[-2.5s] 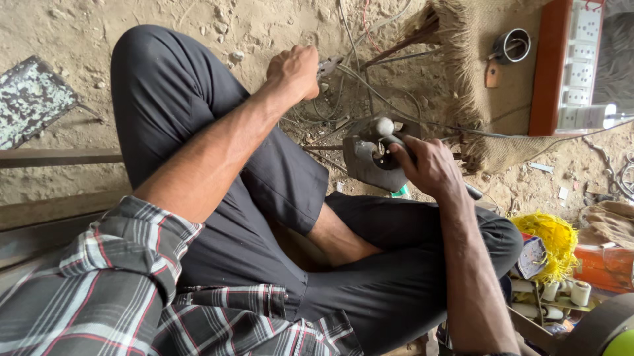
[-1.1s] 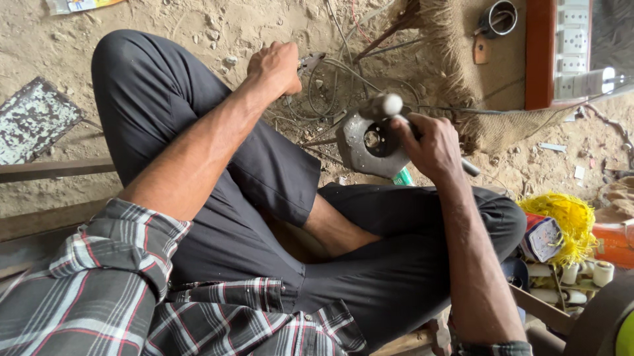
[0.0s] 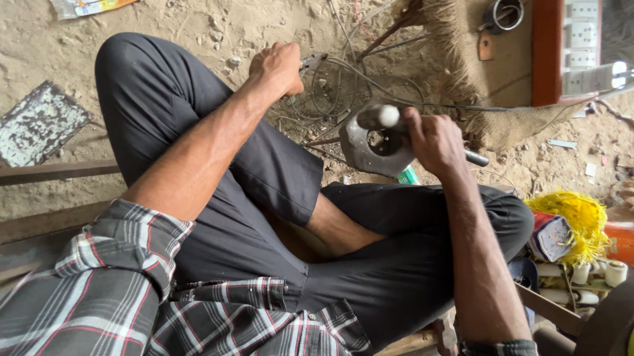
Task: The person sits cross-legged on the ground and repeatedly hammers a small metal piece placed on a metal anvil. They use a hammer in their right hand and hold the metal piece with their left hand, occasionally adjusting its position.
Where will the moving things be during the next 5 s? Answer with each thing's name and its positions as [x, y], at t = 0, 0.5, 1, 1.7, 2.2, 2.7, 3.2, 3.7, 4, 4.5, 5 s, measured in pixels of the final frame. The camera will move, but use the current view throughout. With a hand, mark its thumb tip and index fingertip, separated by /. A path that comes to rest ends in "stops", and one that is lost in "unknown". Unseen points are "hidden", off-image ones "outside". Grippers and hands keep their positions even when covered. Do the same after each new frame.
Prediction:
ball-peen hammer with dark handle: [418, 133] [429, 134] [438, 146] [431, 130] [430, 131] [443, 138] [442, 144] [442, 144] [442, 144] [440, 143] [440, 139]
small shiny metal piece: hidden hidden [393, 108] [393, 108] [393, 108] [393, 108] [391, 109] [383, 105] [368, 120] [360, 119] [360, 119]
right hand: [408, 111]/[416, 142] [417, 114]/[427, 146] [417, 129]/[431, 152] [415, 108]/[421, 136] [408, 108]/[419, 132] [422, 121]/[429, 123] [389, 111]/[405, 109] [386, 111]/[386, 100] [366, 125]/[369, 115] [410, 126]/[430, 131] [417, 117]/[432, 146]

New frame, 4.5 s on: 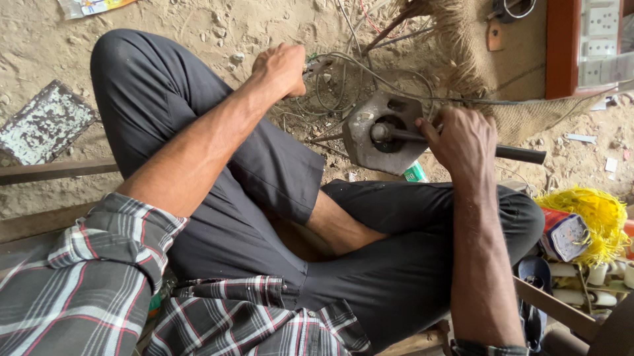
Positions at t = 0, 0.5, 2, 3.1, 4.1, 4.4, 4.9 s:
ball-peen hammer with dark handle: [446, 141] [446, 138] [433, 124] [452, 123] [427, 132] [427, 133] [456, 134]
right hand: [416, 125]/[436, 129] [422, 115]/[438, 145] [431, 101]/[427, 126] [453, 96]/[449, 135] [415, 108]/[423, 141] [414, 110]/[425, 143] [446, 97]/[451, 124]

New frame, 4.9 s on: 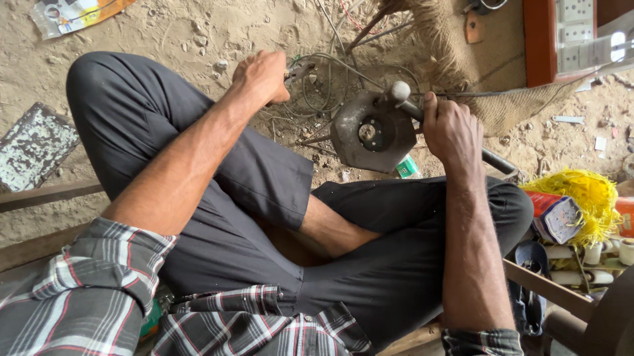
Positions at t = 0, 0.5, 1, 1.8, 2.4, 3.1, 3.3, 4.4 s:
ball-peen hammer with dark handle: [444, 128] [441, 123] [433, 124] [437, 140] stops
right hand: [430, 92]/[437, 119] [427, 91]/[434, 109] [414, 102]/[422, 108] [375, 139]/[378, 138] [359, 151]/[373, 149] [339, 143]/[364, 146] [334, 149]/[366, 143] [340, 169]/[364, 147]

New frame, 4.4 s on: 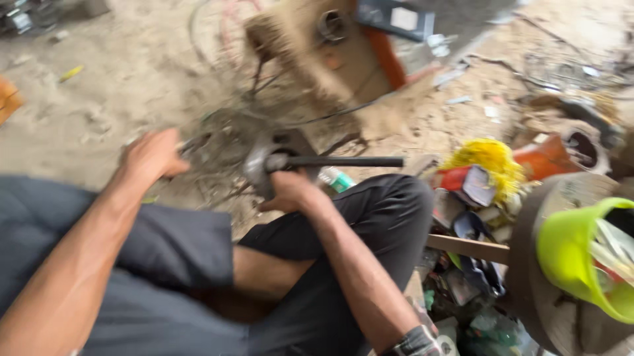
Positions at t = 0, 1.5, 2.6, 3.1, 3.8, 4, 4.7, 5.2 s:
ball-peen hammer with dark handle: [332, 161] [331, 174] [315, 166] [344, 141] [318, 149] [321, 156] [337, 159] [336, 160]
metal pliers: [184, 149] [198, 156] [201, 152] [203, 151] [201, 152] [202, 149] outside outside
left hand: [184, 166]/[172, 148] [188, 173]/[180, 164] [187, 167]/[182, 162] [188, 167]/[182, 164] [185, 170]/[180, 161] [185, 166]/[180, 159] outside [190, 164]/[190, 165]
right hand: [263, 211]/[282, 183] [267, 165]/[274, 149] [292, 155]/[310, 171] [340, 136]/[347, 139] [310, 130]/[314, 152] [304, 139]/[318, 161] [312, 141]/[327, 161] [313, 143]/[326, 157]

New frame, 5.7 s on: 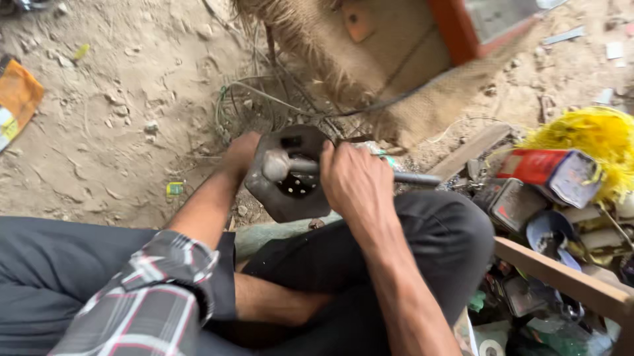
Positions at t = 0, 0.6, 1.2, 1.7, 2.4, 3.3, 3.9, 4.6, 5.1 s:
ball-peen hammer with dark handle: [342, 171] [352, 194] [355, 188] [371, 188] [346, 184] [331, 180] [331, 186] [337, 187] [331, 184]
left hand: [246, 148]/[244, 148] [262, 156]/[264, 156] [263, 151]/[261, 148] [263, 122]/[258, 121] [271, 165]/[267, 155] [209, 125]/[221, 117] stops
right hand: [327, 148]/[343, 161] [343, 179]/[350, 180] [339, 163]/[357, 146] [317, 153]/[349, 162] [307, 188]/[328, 159] [302, 176]/[318, 169] [299, 173]/[319, 167] [307, 181]/[328, 178] [301, 182]/[322, 179]

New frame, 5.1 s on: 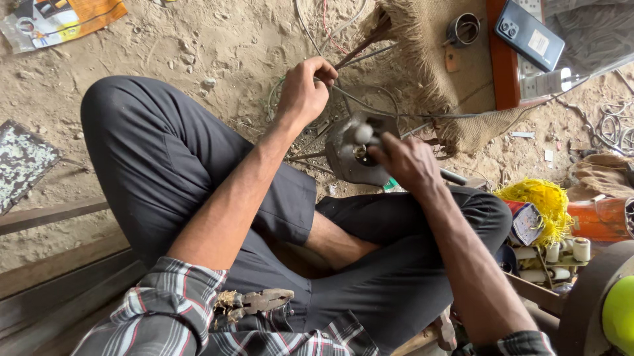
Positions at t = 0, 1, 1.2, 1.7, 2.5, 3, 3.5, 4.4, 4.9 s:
ball-peen hammer with dark handle: [401, 153] [418, 141] [400, 151] [399, 140] [413, 133] [428, 149] [423, 162] stops
left hand: [316, 83]/[332, 79] [320, 83]/[334, 88] [318, 81]/[331, 84] [310, 93]/[323, 86] [308, 116]/[315, 129] [323, 128]/[328, 140] [319, 124]/[322, 142] [326, 137]/[328, 138] [323, 132]/[326, 132]
right hand: [372, 149]/[388, 152] [378, 136]/[395, 134] [368, 153]/[383, 148] [372, 132]/[387, 132] [399, 117]/[409, 141] [401, 131]/[411, 141] [375, 182]/[397, 115] [359, 184]/[373, 107] [362, 181]/[371, 108]

